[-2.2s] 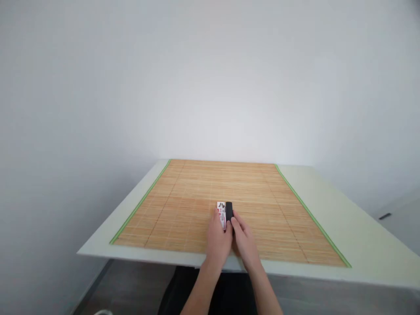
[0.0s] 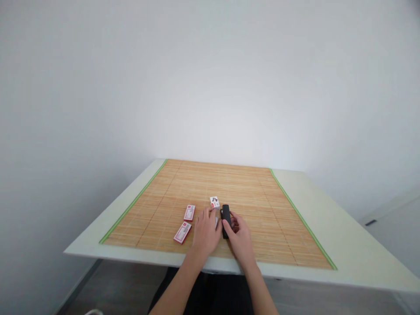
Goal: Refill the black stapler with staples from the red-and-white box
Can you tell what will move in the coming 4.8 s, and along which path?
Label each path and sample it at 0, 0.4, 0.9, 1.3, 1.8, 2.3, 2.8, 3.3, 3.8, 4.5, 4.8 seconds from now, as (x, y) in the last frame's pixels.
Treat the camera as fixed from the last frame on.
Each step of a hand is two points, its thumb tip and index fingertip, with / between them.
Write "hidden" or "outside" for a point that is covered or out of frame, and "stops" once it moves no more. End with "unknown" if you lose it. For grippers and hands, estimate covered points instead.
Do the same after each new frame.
black stapler: (226, 220) (228, 220) (221, 219) (215, 218) (233, 223) stops
red-and-white staple box: hidden (216, 235) (218, 239) (218, 239) (218, 239) (219, 240) (228, 243) (225, 243) (225, 242) stops
strip of staples: hidden hidden hidden hidden hidden hidden hidden (217, 242) (217, 242) (215, 220) (214, 220)
left hand: (221, 221)/(221, 210) (212, 243)/(219, 229) (220, 241)/(218, 224) (221, 242)/(217, 226) (221, 243)/(218, 225) (215, 246)/(216, 237) (225, 250)/(227, 239) (217, 250)/(219, 239) (213, 248)/(215, 239) (212, 235)/(215, 225) (214, 236)/(215, 225)
right hand: (227, 221)/(230, 212) (230, 227)/(230, 217) (230, 226)/(224, 217) (211, 220)/(211, 214) (261, 220)/(257, 218) (235, 243)/(229, 244) (241, 242)/(235, 247) (237, 250)/(236, 234) (237, 250)/(233, 239) (224, 229)/(221, 222) (218, 222)/(217, 221)

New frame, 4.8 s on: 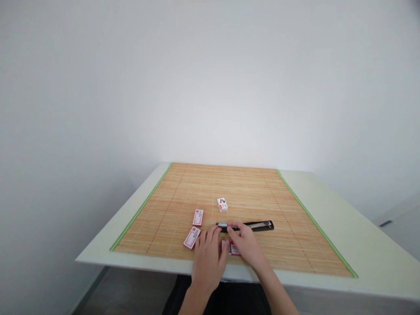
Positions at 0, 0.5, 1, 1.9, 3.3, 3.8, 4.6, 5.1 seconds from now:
black stapler: (245, 227) (245, 227) (245, 227) (245, 227) (230, 225) (244, 223) stops
red-and-white staple box: (232, 249) (232, 249) (226, 247) (233, 250) (232, 249) (210, 241) (181, 225) (177, 227)
red-and-white staple box: (198, 217) (198, 217) (198, 217) (198, 217) (198, 217) (198, 217) (179, 209) (177, 209)
red-and-white staple box: (192, 237) (192, 237) (192, 237) (192, 237) (192, 237) (195, 230) (177, 230) (165, 229)
left hand: (224, 243)/(224, 231) (225, 255)/(227, 240) (223, 255)/(227, 246) (226, 259)/(231, 244) (233, 253)/(227, 231) (211, 243)/(208, 237) (186, 224)/(183, 207) (227, 216)/(230, 205)
right hand: (227, 227)/(226, 226) (227, 231)/(226, 233) (229, 248)/(227, 251) (241, 259)/(237, 249) (235, 227)/(231, 220) (245, 228)/(242, 223) stops

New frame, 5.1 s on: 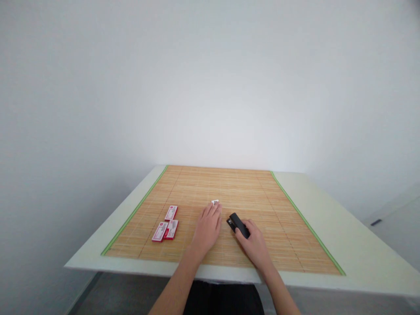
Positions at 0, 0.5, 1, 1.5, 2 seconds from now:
black stapler: (238, 226) (238, 226) (231, 236) (193, 222) (184, 221)
small white box with black picture: (215, 204) (184, 209) (177, 212) stops
left hand: (221, 218)/(224, 206) (187, 216)/(190, 210) (168, 215)/(170, 207) (173, 218)/(175, 209) (174, 218)/(175, 209)
right hand: (239, 229)/(236, 224) (239, 229)/(236, 224) (236, 254)/(231, 244) (186, 240)/(195, 228) (177, 236)/(185, 223)

